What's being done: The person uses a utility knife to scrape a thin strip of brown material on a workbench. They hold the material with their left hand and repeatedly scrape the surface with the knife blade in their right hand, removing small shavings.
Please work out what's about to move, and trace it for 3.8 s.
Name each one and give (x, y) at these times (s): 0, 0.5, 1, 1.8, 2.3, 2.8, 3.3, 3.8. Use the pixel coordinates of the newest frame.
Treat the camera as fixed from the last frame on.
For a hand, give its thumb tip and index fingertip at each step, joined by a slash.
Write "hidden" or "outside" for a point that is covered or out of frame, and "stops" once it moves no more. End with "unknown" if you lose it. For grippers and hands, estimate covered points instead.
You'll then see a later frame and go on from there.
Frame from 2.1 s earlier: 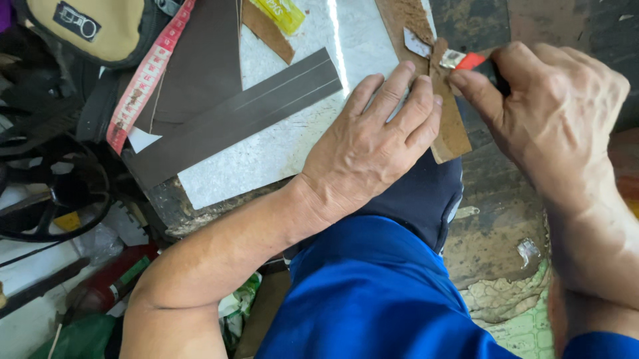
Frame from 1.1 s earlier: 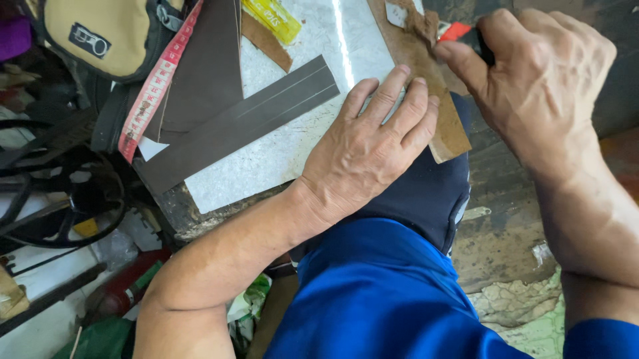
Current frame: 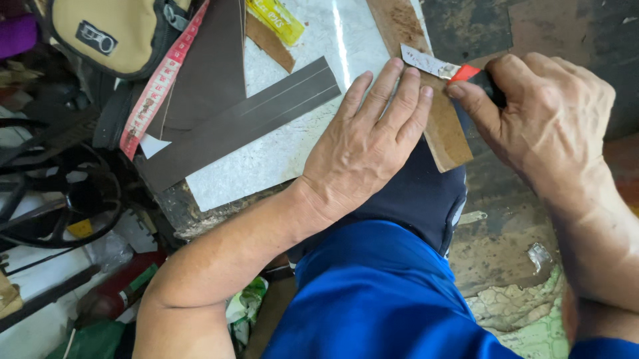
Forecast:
red and black utility knife: (465, 74) (467, 69) (466, 65) (460, 52) (463, 49) (460, 3) (470, 62) (458, 58)
left hand: (404, 113)/(429, 90) (406, 110)/(427, 89) (407, 111)/(427, 92) (409, 106)/(426, 91) (407, 108)/(425, 92) (403, 107)/(427, 93) (416, 112)/(428, 78) (404, 110)/(427, 80)
right hand: (449, 85)/(506, 94) (448, 80)/(510, 93) (445, 75)/(507, 90) (438, 66)/(507, 79) (439, 58)/(507, 72) (442, 15)/(509, 38) (464, 65)/(508, 85) (442, 65)/(503, 79)

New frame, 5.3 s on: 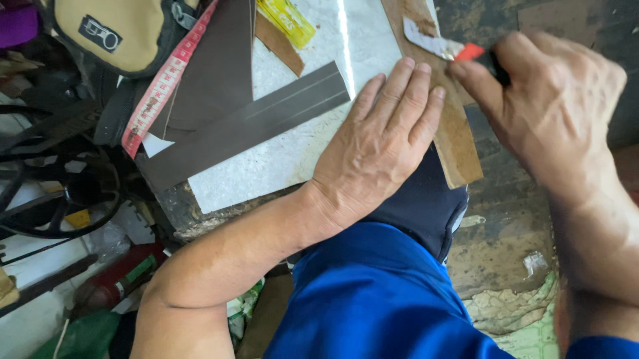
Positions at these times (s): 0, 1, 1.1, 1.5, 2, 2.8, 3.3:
red and black utility knife: (470, 53) (491, 36) (478, 64) (469, 53) (463, 47) (472, 48) (516, 55)
left hand: (415, 116)/(440, 91) (411, 111)/(438, 94) (415, 112)/(439, 93) (418, 114)/(440, 93) (415, 114)/(439, 95) (414, 114)/(440, 93) (445, 172)/(440, 95)
right hand: (449, 67)/(516, 85) (478, 45)/(541, 73) (465, 69)/(523, 85) (450, 62)/(514, 78) (448, 55)/(512, 72) (452, 58)/(524, 77) (478, 101)/(480, 90)

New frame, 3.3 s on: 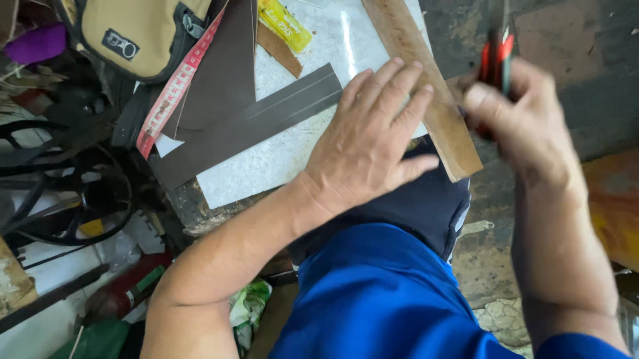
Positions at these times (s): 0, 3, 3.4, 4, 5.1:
red and black utility knife: (497, 50) (498, 111) (493, 62) (480, 139) (474, 135)
long tan leather strip: (424, 72) (413, 62) (388, 59) (388, 63) (313, 97)
right hand: (464, 94)/(467, 85) (447, 139)/(456, 134) (443, 98)/(456, 97) (478, 147)/(501, 161) (467, 142)/(495, 143)

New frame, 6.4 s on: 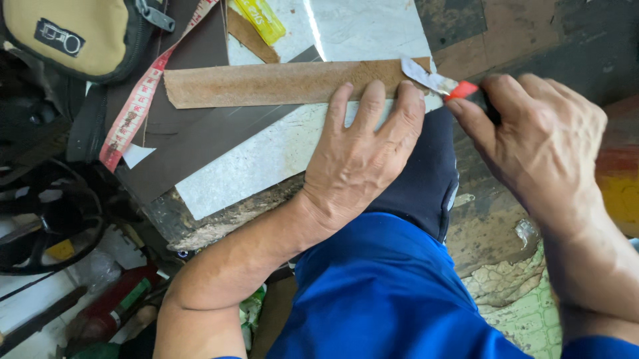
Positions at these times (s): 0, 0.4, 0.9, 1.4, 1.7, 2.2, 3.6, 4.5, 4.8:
red and black utility knife: (462, 91) (455, 79) (496, 43) (471, 89) (468, 86) (459, 75) (478, 88) stops
long tan leather strip: (298, 83) (297, 81) (305, 74) (305, 62) (305, 58) (305, 58) (306, 56) (325, 37) (331, 34)
left hand: (400, 108)/(413, 85) (412, 104)/(412, 85) (400, 111)/(425, 85) (406, 111)/(424, 87) (404, 106)/(423, 85) (411, 105)/(425, 83) (408, 102)/(427, 80) (408, 108)/(427, 88) (408, 102)/(428, 86)
right hand: (449, 98)/(494, 106) (443, 91)/(492, 101) (482, 51)/(534, 85) (457, 101)/(500, 93) (455, 97)/(502, 93) (447, 89)/(500, 86) (469, 98)/(506, 92) (465, 105)/(498, 89) (465, 101)/(500, 86)

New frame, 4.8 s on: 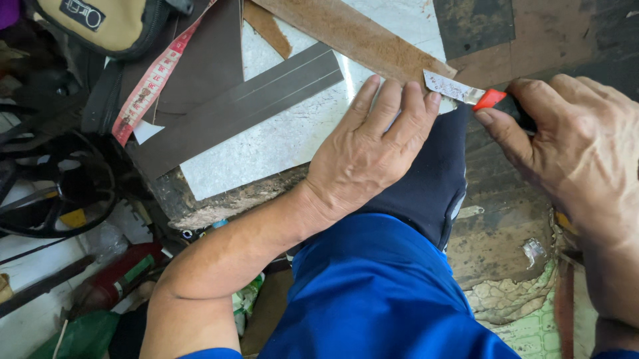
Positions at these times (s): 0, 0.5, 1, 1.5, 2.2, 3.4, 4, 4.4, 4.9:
red and black utility knife: (489, 100) (485, 95) (484, 91) (479, 86) (484, 80) (506, 74) (498, 120) (489, 123) (483, 117)
long tan leather strip: (346, 31) (343, 29) (343, 29) (344, 28) (342, 29) (381, 42) (408, 44) (408, 53) (408, 53)
left hand: (417, 106)/(438, 92) (417, 108)/(436, 91) (419, 104)/(439, 89) (417, 103)/(437, 89) (420, 102)/(439, 89) (420, 119)/(446, 109) (416, 121)/(445, 111) (418, 128)/(440, 118) (426, 127)/(438, 118)
right hand: (477, 110)/(515, 99) (471, 108)/(515, 99) (468, 105)/(514, 93) (468, 102)/(511, 88) (464, 95)/(517, 86) (500, 86)/(538, 91) (490, 130)/(515, 126) (477, 132)/(517, 133) (468, 127)/(510, 126)

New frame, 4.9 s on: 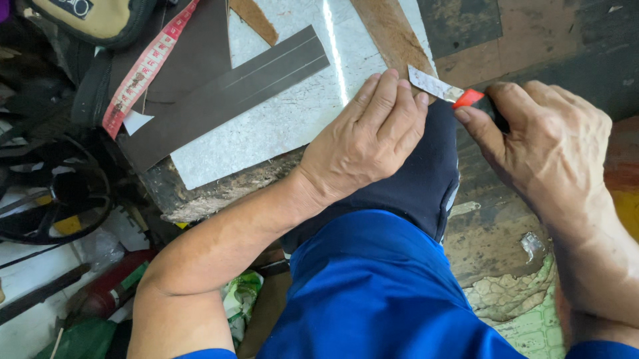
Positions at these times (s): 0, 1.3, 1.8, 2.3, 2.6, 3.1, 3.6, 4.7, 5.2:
red and black utility knife: (468, 99) (462, 79) (456, 21) (473, 90) (471, 83) (460, 75) (467, 74) (468, 76) (454, 55)
left hand: (411, 106)/(422, 95) (417, 102)/(424, 96) (410, 98)/(426, 97) (412, 106)/(431, 92) (411, 100)/(427, 91) (416, 101)/(426, 90) (414, 100)/(427, 89) (407, 96)/(426, 84) (408, 92)/(425, 85)
right hand: (454, 109)/(495, 107) (446, 89)/(498, 89) (446, 36)/(494, 44) (460, 103)/(502, 97) (455, 95)/(504, 94) (446, 88)/(496, 87) (451, 87)/(502, 85) (457, 86)/(496, 80) (441, 72)/(495, 73)

